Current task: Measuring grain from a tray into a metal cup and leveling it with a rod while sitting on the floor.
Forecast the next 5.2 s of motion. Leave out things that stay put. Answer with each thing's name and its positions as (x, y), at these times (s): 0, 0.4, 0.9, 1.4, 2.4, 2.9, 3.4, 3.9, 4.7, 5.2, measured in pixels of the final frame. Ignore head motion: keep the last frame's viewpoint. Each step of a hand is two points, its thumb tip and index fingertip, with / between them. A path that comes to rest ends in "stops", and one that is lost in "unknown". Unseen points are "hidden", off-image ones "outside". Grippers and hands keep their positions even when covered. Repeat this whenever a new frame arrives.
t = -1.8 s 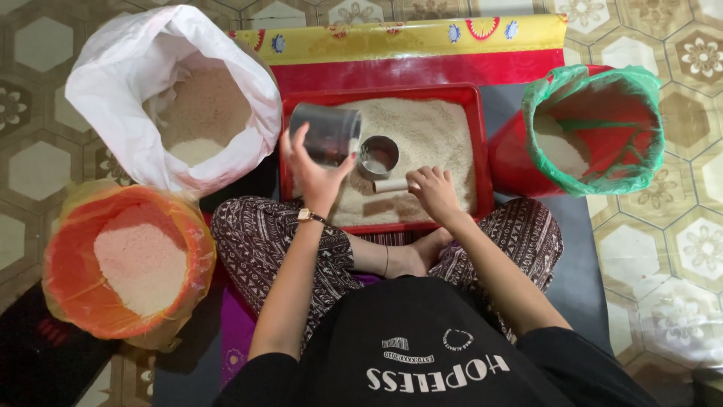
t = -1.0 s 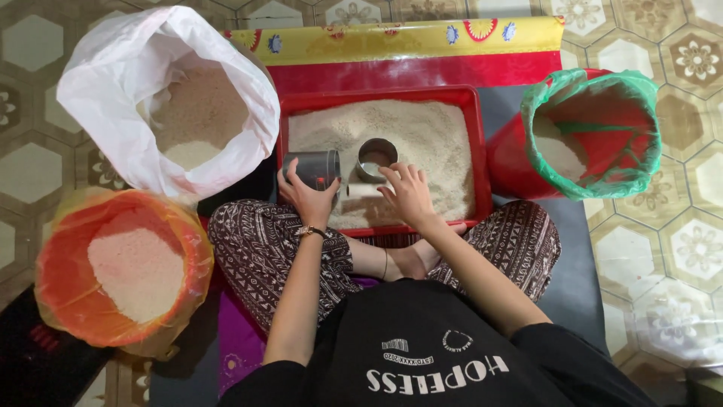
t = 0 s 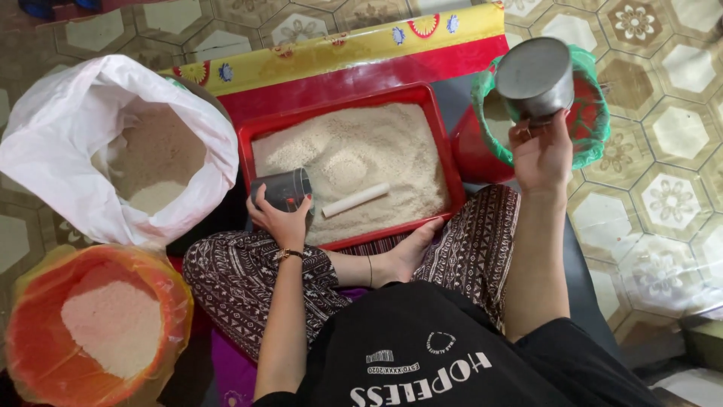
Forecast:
large dark gray scoop can: (281, 191) (283, 177) (289, 182) (299, 153) (288, 191) (286, 192) (288, 190) (287, 191) (292, 176) (295, 173)
small metal measuring cup: (535, 79) (392, 143) (361, 152) (349, 169) (349, 169) (349, 169) (350, 172) (451, 110) (385, 152) (360, 158)
white leveling rod: (356, 200) (356, 200) (356, 200) (356, 200) (353, 183) (349, 171) (354, 202) stops
left hand: (309, 199)/(265, 184) (318, 188)/(274, 168) (300, 186)/(254, 190) (333, 175)/(286, 148) (317, 201)/(276, 179) (316, 199)/(273, 183) (321, 201)/(273, 180) (319, 202)/(256, 202) (324, 187)/(261, 180) (302, 179)/(268, 194)
right hand: (566, 107)/(544, 109) (409, 148)/(404, 150) (369, 167)/(367, 169) (349, 202)/(345, 189) (365, 186)/(362, 176) (359, 175)/(358, 169) (359, 194)/(355, 186) (467, 145)/(461, 140) (398, 155)/(396, 151) (366, 173)/(365, 173)

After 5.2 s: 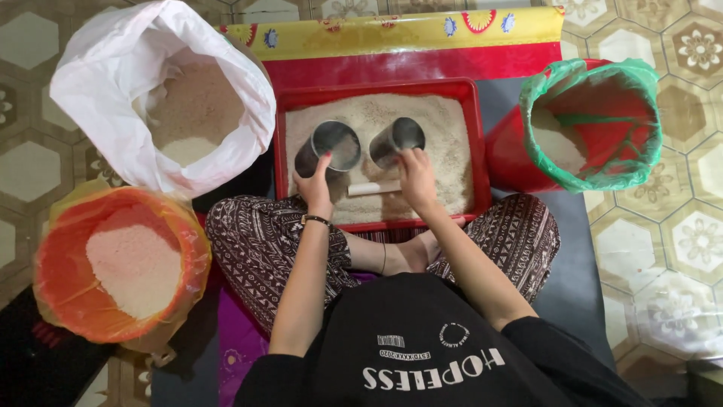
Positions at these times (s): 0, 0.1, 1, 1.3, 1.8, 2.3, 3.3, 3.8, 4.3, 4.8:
large dark gray scoop can: (328, 149) (323, 147) (348, 128) (310, 160) (312, 166) (307, 165) (303, 168) (303, 166) (301, 166) (295, 167)
small metal measuring cup: (396, 142) (385, 155) (379, 160) (379, 160) (379, 160) (387, 158) (530, 93) (381, 154) stops
white leveling rod: (380, 187) (380, 187) (382, 190) (384, 147) (372, 179) (368, 192) stops
red bucket with green bag liner: (580, 125) (580, 125) (580, 125) (580, 125) (580, 125) (580, 125) (580, 125) (580, 125) (607, 131) (596, 166)
left hand: (334, 156)/(298, 166) (331, 151)/(293, 162) (363, 164)/(319, 119) (339, 180)/(281, 153) (337, 183)/(281, 162) (328, 185)/(272, 160) (323, 184)/(267, 162) (329, 182)/(270, 161) (324, 181)/(267, 160) (315, 180)/(259, 159)
right hand: (397, 160)/(397, 160) (386, 170)/(386, 169) (390, 198)/(390, 184) (393, 162)/(397, 148) (390, 185)/(387, 175) (382, 179)/(378, 170) (560, 135)/(539, 128) (433, 145)/(436, 135) (540, 161)/(535, 147) (472, 152)/(473, 142)

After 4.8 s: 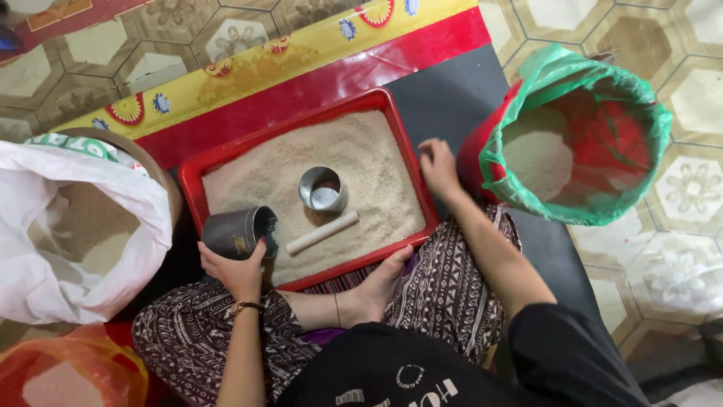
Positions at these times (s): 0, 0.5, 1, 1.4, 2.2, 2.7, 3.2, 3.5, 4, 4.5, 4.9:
large dark gray scoop can: (239, 234) (234, 234) (238, 233) (240, 231) (243, 225) (247, 222) (249, 234) (244, 233) (202, 242) (197, 208) (196, 215)
red bucket with green bag liner: (568, 138) (568, 138) (568, 138) (568, 138) (568, 138) (568, 138) (568, 138) (568, 138) (568, 138) (490, 122) (472, 106)
left hand: (265, 241)/(199, 240) (259, 247)/(197, 243) (264, 246)/(203, 241) (267, 246)/(205, 241) (269, 241)/(209, 232) (273, 239)/(213, 230) (271, 252)/(213, 238) (269, 250)/(210, 237) (232, 256)/(165, 259) (233, 219)/(158, 215) (231, 221)/(157, 226)
right hand: (423, 159)/(420, 149) (398, 115)/(404, 115) (406, 118)/(409, 121) (386, 157)/(383, 162) (485, 84)/(484, 86) (404, 113)/(405, 117) (478, 48)/(484, 49) (477, 50)/(477, 51) (343, 121)/(343, 125) (419, 144)/(457, 140) (428, 143)/(430, 133)

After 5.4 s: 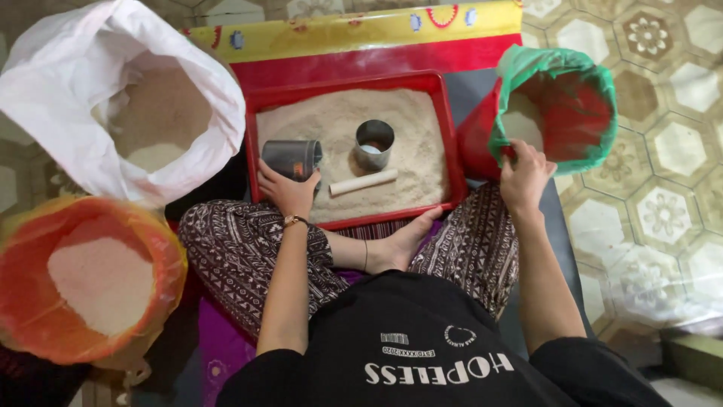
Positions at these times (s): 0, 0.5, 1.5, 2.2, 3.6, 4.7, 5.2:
large dark gray scoop can: (291, 159) (316, 157) (330, 134) (333, 135) (310, 172) (324, 159) (321, 145)
small metal measuring cup: (374, 145) (392, 151) (371, 156) (373, 155) (445, 115) (390, 154) (377, 153)
white leveling rod: (363, 182) (363, 182) (363, 182) (390, 180) (378, 187) stops
red bucket with green bag liner: (544, 113) (576, 114) stops
left hand: (320, 174)/(260, 159) (340, 174)/(287, 150) (359, 157)/(301, 130) (354, 165)/(313, 129) (336, 183)/(286, 165) (347, 171)/(299, 153) (347, 156)/(290, 144)
right hand: (501, 156)/(506, 144) (381, 173)/(388, 147) (373, 177)/(372, 167) (400, 183)/(401, 174) (445, 146)/(445, 144) (406, 151)/(402, 157) (379, 172)/(379, 169)

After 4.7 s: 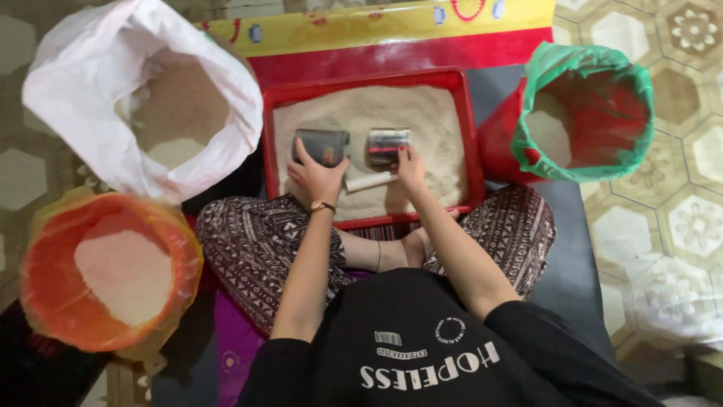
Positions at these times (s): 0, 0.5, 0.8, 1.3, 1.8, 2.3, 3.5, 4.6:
large dark gray scoop can: (321, 148) (318, 134) (350, 110) (335, 119) (312, 158) (313, 156) (313, 157) (329, 136)
small metal measuring cup: (389, 147) (375, 145) (380, 145) (380, 145) (380, 145) (380, 145) (545, 79) (376, 148)
white leveling rod: (376, 180) (376, 180) (376, 180) (383, 177) (378, 121) (373, 184) stops
left hand: (344, 161)/(295, 140) (344, 147)/(286, 131) (369, 146)/(336, 102) (358, 150)/(331, 110) (338, 174)/(295, 145) (339, 171)/(293, 147) (341, 169)/(294, 146) (354, 149)/(299, 128)
right hand: (404, 144)/(400, 150) (376, 165)/(377, 161) (374, 183)/(373, 172) (391, 181)/(390, 171) (383, 126)/(383, 115) (381, 179)/(378, 156) (567, 107)/(546, 106) (371, 172)/(370, 163)

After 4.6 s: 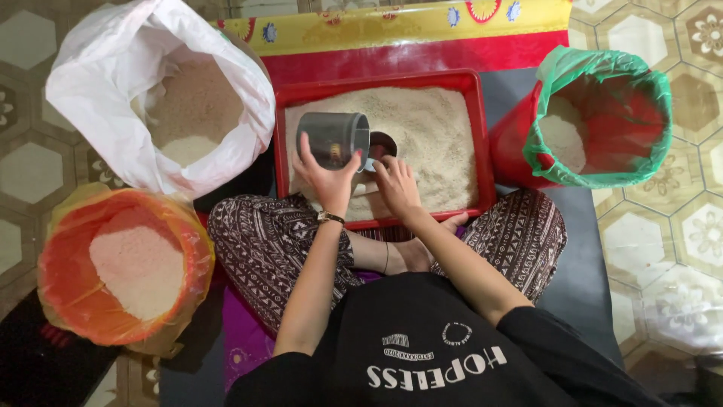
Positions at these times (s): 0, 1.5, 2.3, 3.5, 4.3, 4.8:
large dark gray scoop can: (333, 140) (312, 165) (312, 165) (314, 164) (334, 146) (336, 149)
small metal measuring cup: (381, 151) (377, 152) (381, 152) (543, 86) (403, 135) (390, 156)
white leveling rod: (374, 188) (378, 174) (398, 179) stops
left hand: (359, 153)/(304, 133) (339, 173)/(294, 154) (342, 173)/(294, 156) (339, 171)/(298, 154) (350, 153)/(308, 146) (360, 158)/(311, 142)
right hand: (376, 175)/(375, 167) (389, 176)/(381, 166) (371, 171)/(373, 169) (597, 94)/(577, 77) (410, 131)/(409, 138) (375, 173)/(379, 173)

